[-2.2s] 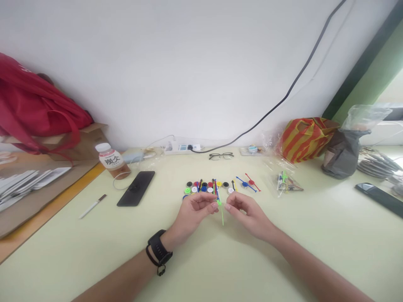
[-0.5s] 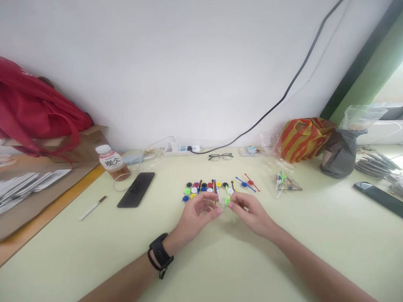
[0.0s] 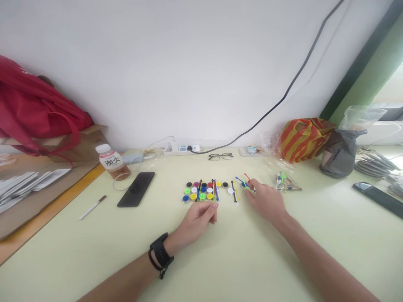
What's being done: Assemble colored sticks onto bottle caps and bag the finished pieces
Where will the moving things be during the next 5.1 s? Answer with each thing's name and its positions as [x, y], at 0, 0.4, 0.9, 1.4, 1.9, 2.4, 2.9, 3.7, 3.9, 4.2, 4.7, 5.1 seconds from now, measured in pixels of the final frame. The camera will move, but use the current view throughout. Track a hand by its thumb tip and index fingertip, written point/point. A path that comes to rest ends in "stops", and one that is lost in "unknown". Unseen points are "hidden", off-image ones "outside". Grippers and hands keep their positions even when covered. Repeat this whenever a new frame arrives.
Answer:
white plastic stick: [237, 194] [236, 195] [239, 198] [238, 192] [242, 184] [246, 185] [236, 186] [230, 185] [230, 185] [233, 186] [236, 186] [236, 189]
left hand: [217, 203]/[214, 223] [221, 207]/[215, 226] [222, 207]/[216, 227] [222, 208]/[217, 227] [222, 208]/[217, 227] [222, 209]/[217, 227] stops
right hand: [249, 192]/[251, 192] [240, 199]/[235, 198] [243, 196]/[239, 199] [242, 192]/[241, 194] [242, 185]/[243, 191] [240, 186]/[241, 187] [238, 187]/[232, 185] [237, 188]/[228, 185] [237, 189]/[227, 186] [239, 188]/[230, 186] [248, 188]/[241, 188] [246, 191]/[239, 190]

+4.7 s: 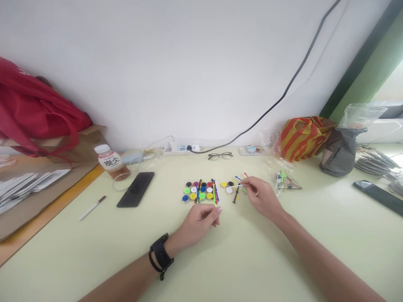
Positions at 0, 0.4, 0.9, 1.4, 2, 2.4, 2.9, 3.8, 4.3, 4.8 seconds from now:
white plastic stick: [236, 185] [236, 188] [235, 191] [235, 190] [228, 214] [225, 209] [214, 208] [217, 209] [221, 211] [220, 212]
white cap: [229, 190] [227, 192] [226, 192] [226, 192] [222, 221] [218, 213] [219, 208] [216, 208] [218, 211] [217, 214]
left hand: [222, 209]/[216, 226] [222, 211]/[219, 220] [220, 216]/[219, 220] [223, 227]/[222, 229] [223, 228]/[224, 225] [222, 218]/[223, 212] [224, 214]/[224, 208] [221, 214]/[217, 209] [222, 216]/[218, 213] [221, 217]/[216, 216]
right hand: [247, 187]/[241, 187] [246, 190]/[239, 189] [245, 193]/[237, 194] [245, 192]/[237, 191] [237, 209]/[232, 213] [227, 209]/[228, 212] [225, 208]/[219, 208] [225, 208]/[221, 202] [225, 206]/[222, 204] [224, 207]/[221, 205]

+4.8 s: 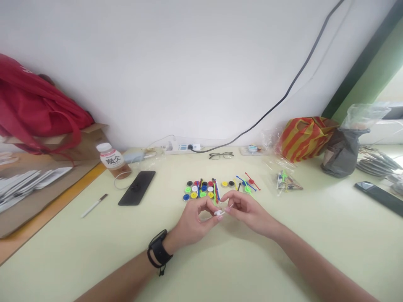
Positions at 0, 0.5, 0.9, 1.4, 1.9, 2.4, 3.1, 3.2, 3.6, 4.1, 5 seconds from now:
white plastic stick: [221, 211] [225, 208] [224, 208] [224, 206] [223, 206] [225, 208] [244, 182] [256, 175] [278, 162] [259, 182] hidden
white cap: [219, 213] [223, 206] [221, 204] [222, 204] [221, 203] [223, 205] [245, 182] [256, 176] [279, 167] [259, 183] hidden
left hand: [222, 216]/[217, 215] [223, 210]/[220, 206] [221, 207]/[219, 202] [221, 208]/[219, 202] [220, 206]/[218, 201] [222, 209]/[220, 203] [222, 210]/[223, 201] [223, 210]/[223, 203] [226, 215]/[225, 209] [228, 218]/[227, 218] [227, 220]/[226, 220]
right hand: [225, 206]/[223, 204] [232, 195]/[229, 190] [235, 194]/[233, 203] [225, 203]/[226, 207] [231, 199]/[227, 199] [225, 205]/[225, 201] [244, 182]/[244, 174] [255, 173]/[252, 170] [277, 165]/[277, 163] [264, 186]/[263, 188] [243, 193]/[239, 195]

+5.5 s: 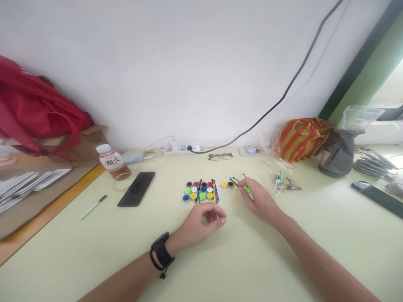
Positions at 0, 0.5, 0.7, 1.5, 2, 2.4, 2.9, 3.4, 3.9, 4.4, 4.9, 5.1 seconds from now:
black plastic stick: [239, 186] [242, 188] [242, 189] [233, 210] [225, 207] [223, 200] [216, 202] [220, 215] [223, 214] [225, 214] [221, 207] [215, 202]
black cap: [230, 184] [230, 184] [230, 184] [224, 218] [218, 209] [216, 207] [217, 206] [221, 209] [222, 211] [223, 213] [220, 206] [216, 201]
left hand: [227, 220]/[225, 221] [227, 221]/[225, 222] [227, 221]/[226, 222] [225, 225]/[226, 212] [223, 214]/[222, 206] [223, 212]/[222, 207] [223, 213]/[222, 205] [217, 208]/[224, 205] [225, 218]/[228, 208] [227, 222]/[226, 217] [223, 211]/[223, 209] [221, 209]/[218, 203]
right hand: [243, 190]/[240, 191] [243, 189]/[238, 191] [243, 189]/[238, 191] [239, 204]/[236, 211] [228, 204]/[220, 204] [230, 202]/[228, 202] [227, 204]/[224, 201] [227, 206]/[225, 208] [226, 208]/[224, 203] [224, 207]/[218, 197] [224, 208]/[218, 196] [225, 207]/[219, 194]

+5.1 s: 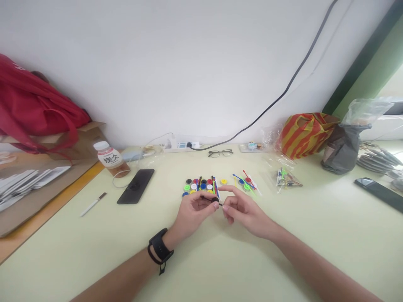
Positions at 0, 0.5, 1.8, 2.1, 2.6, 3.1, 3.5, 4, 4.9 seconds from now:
black plastic stick: [213, 200] [222, 209] [223, 203] stops
black cap: [215, 200] [219, 210] [221, 202] [220, 203] [220, 201] [220, 201] [220, 201] [220, 200] [222, 204]
left hand: [220, 206]/[218, 200] [220, 215]/[221, 213] [220, 206]/[219, 198] [220, 205]/[220, 198] [219, 205]/[218, 198] [219, 206]/[218, 199] [219, 206]/[218, 199] [219, 206]/[217, 199] [223, 211]/[220, 201]
right hand: [224, 205]/[219, 192] [224, 202]/[220, 194] [226, 202]/[228, 208] [223, 205]/[226, 209] [231, 201]/[226, 181] [226, 202]/[231, 204] [228, 204]/[227, 181] [227, 202]/[235, 209] [225, 204]/[227, 210]

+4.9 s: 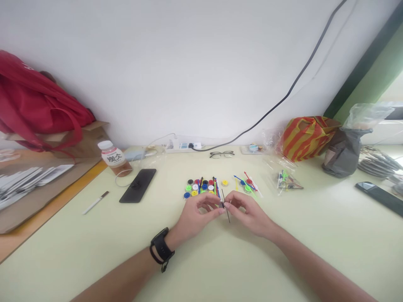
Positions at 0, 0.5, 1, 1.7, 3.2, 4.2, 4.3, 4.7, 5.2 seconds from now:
black plastic stick: [225, 206] [242, 197] hidden hidden [254, 191] stops
black cap: [224, 205] [247, 199] hidden hidden hidden hidden hidden hidden hidden
yellow plastic stick: [237, 185] [237, 185] [237, 194] [233, 192] [232, 194] [236, 191] [235, 193] [230, 215] [235, 206]
yellow cap: [225, 182] [225, 182] [225, 182] [225, 182] [225, 182] [226, 183] [227, 186] [222, 218] [214, 204]
left hand: [225, 211]/[222, 202] [222, 211]/[224, 212] [222, 213]/[225, 215] [216, 205]/[219, 201] [207, 206]/[214, 201] [217, 213]/[221, 213] [217, 213]/[222, 210] [226, 224]/[226, 213] [220, 207]/[217, 202]
right hand: [227, 205]/[229, 211] [247, 199]/[249, 202] [243, 192]/[240, 195] [240, 194]/[234, 195] [235, 195]/[232, 198] [243, 197]/[235, 197] [244, 197]/[240, 201] [241, 209]/[249, 215] [236, 205]/[227, 200]

